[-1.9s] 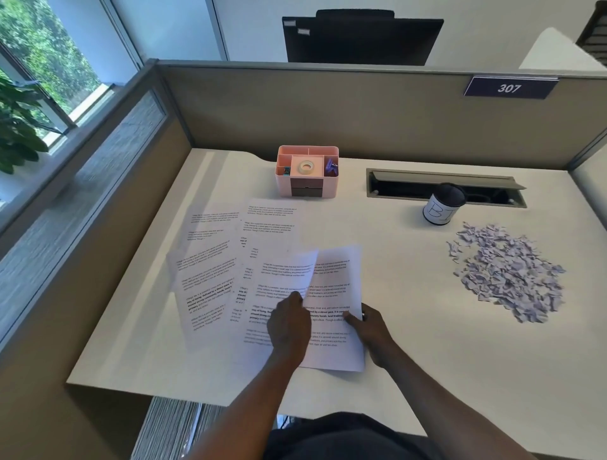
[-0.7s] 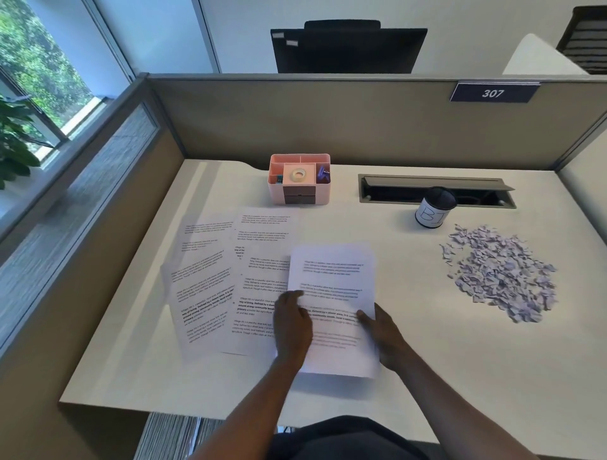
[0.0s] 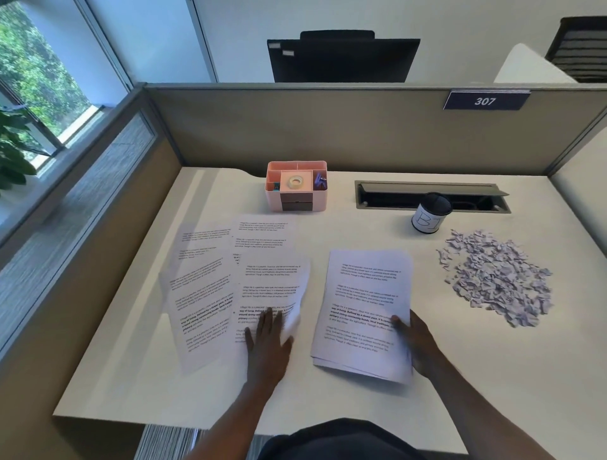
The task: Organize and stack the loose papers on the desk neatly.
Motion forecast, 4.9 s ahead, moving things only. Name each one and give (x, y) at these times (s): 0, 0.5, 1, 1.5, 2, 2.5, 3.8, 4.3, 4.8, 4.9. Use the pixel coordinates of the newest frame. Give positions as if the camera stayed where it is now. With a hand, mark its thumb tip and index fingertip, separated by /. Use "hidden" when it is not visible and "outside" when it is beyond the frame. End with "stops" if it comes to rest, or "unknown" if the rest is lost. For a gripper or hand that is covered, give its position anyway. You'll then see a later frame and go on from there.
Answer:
stack of printed papers: (364, 315) (352, 317) (340, 311) (335, 307) (345, 313) (325, 304) (334, 297) (335, 302) stops
printed paper sheet: (268, 308) (325, 306) (335, 300) (328, 296) hidden hidden hidden hidden hidden hidden
printed paper sheet: (203, 307) (203, 307) (203, 307) (221, 301) (307, 292) (321, 298) hidden hidden hidden hidden
printed paper sheet: (263, 241) (263, 241) (263, 241) (263, 241) (263, 241) (263, 241) (317, 263) (322, 274) (319, 282) (318, 283)
printed paper sheet: hidden hidden hidden hidden hidden hidden (227, 246) (210, 266) stops
printed paper sheet: (202, 245) (202, 245) (202, 245) (202, 245) (202, 245) (202, 245) (202, 245) (196, 259) stops
left hand: (291, 337)/(274, 310) (363, 339)/(334, 313) (315, 316)/(297, 296) (251, 328)/(239, 311) (325, 324)/(317, 301) (343, 322)/(334, 303) (199, 291)/(198, 261) (220, 318)/(210, 298) (214, 320)/(213, 305) (210, 319)/(214, 305)
right hand: (388, 313)/(389, 303) (369, 311)/(364, 305) (361, 321)/(364, 307) (357, 315)/(359, 303) (350, 316)/(351, 304) (348, 308)/(345, 298) (354, 307)/(357, 294) (359, 314)/(359, 302) stops

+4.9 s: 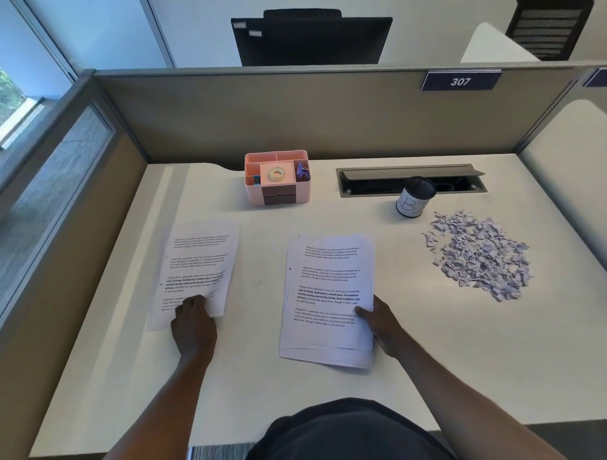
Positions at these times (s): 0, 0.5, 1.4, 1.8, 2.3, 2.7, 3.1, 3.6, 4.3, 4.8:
stack of printed papers: (329, 300) (329, 302) (331, 304) (336, 303) (327, 283) (336, 259) (339, 264) (334, 266) stops
printed paper sheet: (197, 273) (226, 275) (336, 306) hidden hidden hidden hidden hidden hidden hidden
printed paper sheet: (186, 279) (214, 283) hidden hidden hidden hidden hidden hidden hidden hidden
left hand: (200, 328)/(203, 312) (221, 309)/(231, 297) (331, 367)/(340, 347) (305, 314)/(297, 299) (295, 277)/(297, 272) (311, 266)/(309, 249) (318, 270)/(315, 254) (316, 269)/(311, 251) (312, 269)/(310, 259) (309, 271)/(309, 259)
right hand: (353, 309)/(352, 296) (354, 310)/(353, 298) (361, 297)/(360, 302) (356, 312)/(359, 303) (355, 297)/(352, 285) (362, 275)/(363, 264) (354, 276)/(355, 262) (354, 267)/(356, 255) (365, 227)/(393, 196) (309, 264)/(315, 230)

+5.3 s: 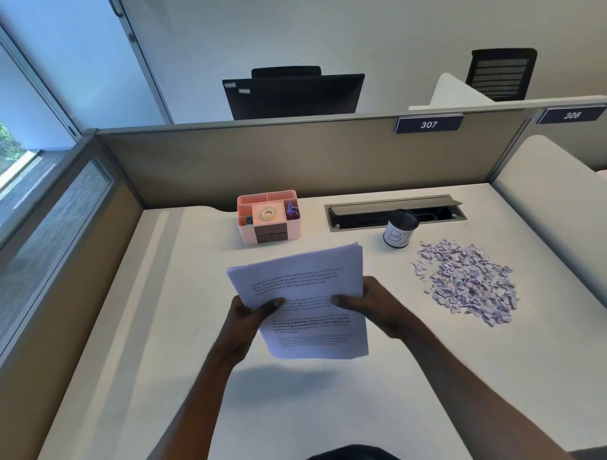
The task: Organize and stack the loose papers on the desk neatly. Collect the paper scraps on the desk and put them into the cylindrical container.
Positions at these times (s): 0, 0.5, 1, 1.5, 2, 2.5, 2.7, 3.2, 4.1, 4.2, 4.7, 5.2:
stack of printed papers: (307, 304) (301, 305) (302, 305) (299, 297) (283, 308) (273, 314) (252, 312) (186, 309) (160, 302) stops
left hand: (281, 304)/(280, 287) (283, 311)/(280, 304) (283, 317)/(282, 304) (279, 317)/(275, 308) (269, 328)/(262, 315) (247, 318)/(232, 306) (220, 313)/(210, 306) (149, 309)/(141, 308) (126, 313)/(116, 308) (124, 312)/(114, 305) (128, 327)/(123, 311) (196, 333)/(191, 313)
right hand: (334, 300)/(328, 289) (315, 306)/(318, 298) (312, 311)/(315, 301) (309, 313)/(308, 308) (291, 332)/(299, 326) (294, 311)/(305, 307) (272, 307)/(283, 307) (210, 304)/(209, 308) (178, 306)/(179, 301) (177, 307)/(181, 303) (208, 320)/(214, 304) (280, 326)/(283, 313)

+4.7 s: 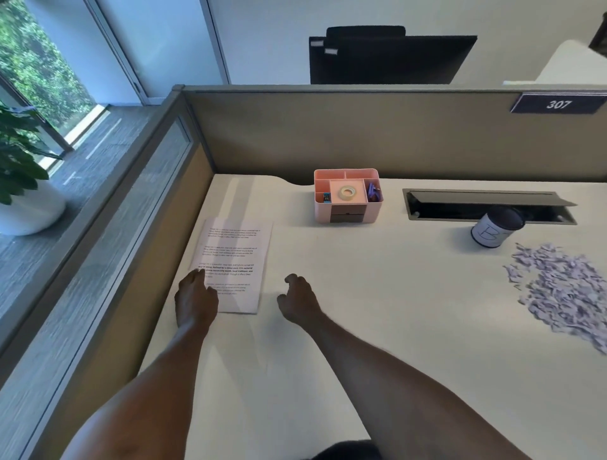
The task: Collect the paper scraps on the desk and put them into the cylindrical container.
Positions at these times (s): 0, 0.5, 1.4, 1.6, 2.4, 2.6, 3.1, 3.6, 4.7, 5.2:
torn paper scraps: (561, 292) (561, 292) (561, 292) (561, 292) (556, 295) (551, 295) (568, 299) (560, 294) (562, 299) (553, 306)
left hand: (207, 291)/(201, 274) (270, 307)/(265, 286) (468, 312)/(460, 289) (479, 310)/(468, 288) stops
right hand: (285, 297)/(290, 281) (359, 315)/(360, 302) (536, 310)/(533, 297) (538, 295)/(537, 283) (529, 266)/(518, 258) (533, 280)/(523, 270) (541, 231)/(537, 231) (515, 216)/(510, 210) (533, 267)/(527, 266) (552, 267)/(539, 258)

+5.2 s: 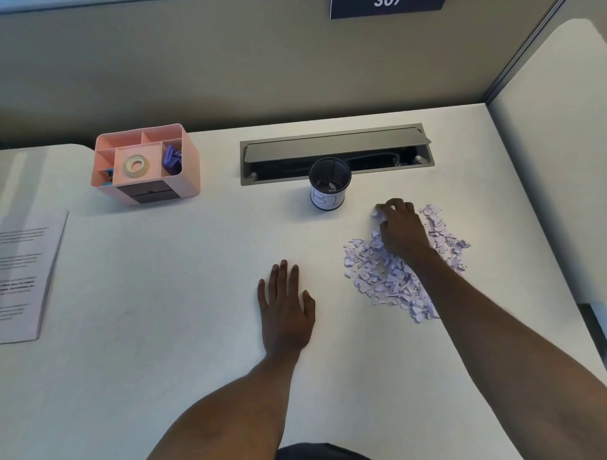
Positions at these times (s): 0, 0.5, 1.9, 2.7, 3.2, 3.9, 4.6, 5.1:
right hand: (387, 228)/(379, 217) (375, 251)/(371, 231) (336, 167)/(330, 161) (383, 237)/(370, 232) (350, 253)/(351, 244) (362, 276)/(356, 253) (356, 217)/(359, 221) (334, 177)/(332, 176)

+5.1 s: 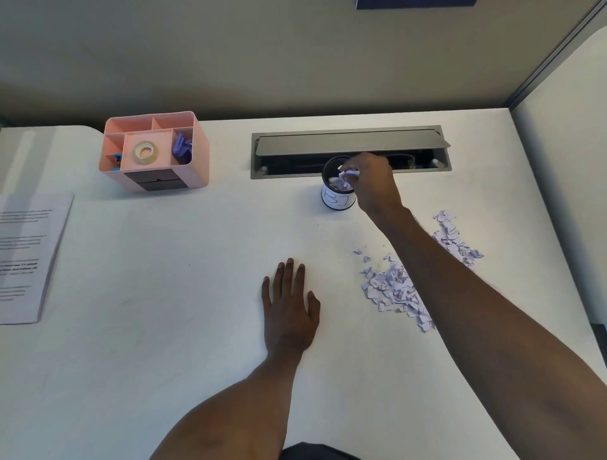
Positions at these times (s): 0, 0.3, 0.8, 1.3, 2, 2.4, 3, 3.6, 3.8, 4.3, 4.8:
torn paper scraps: (415, 275) (416, 276) (416, 276) (423, 275) (394, 284) (393, 282) (382, 279) (378, 277) (380, 281) stops
right hand: (348, 176)/(346, 175) (354, 169)/(349, 164) (384, 195)/(379, 191) (469, 226)/(463, 212) (406, 251)/(398, 230) (459, 296)/(462, 279) (390, 285)/(416, 255) (395, 272)/(390, 270) (386, 238)/(385, 232) (347, 186)/(344, 179) (346, 179)/(340, 173)

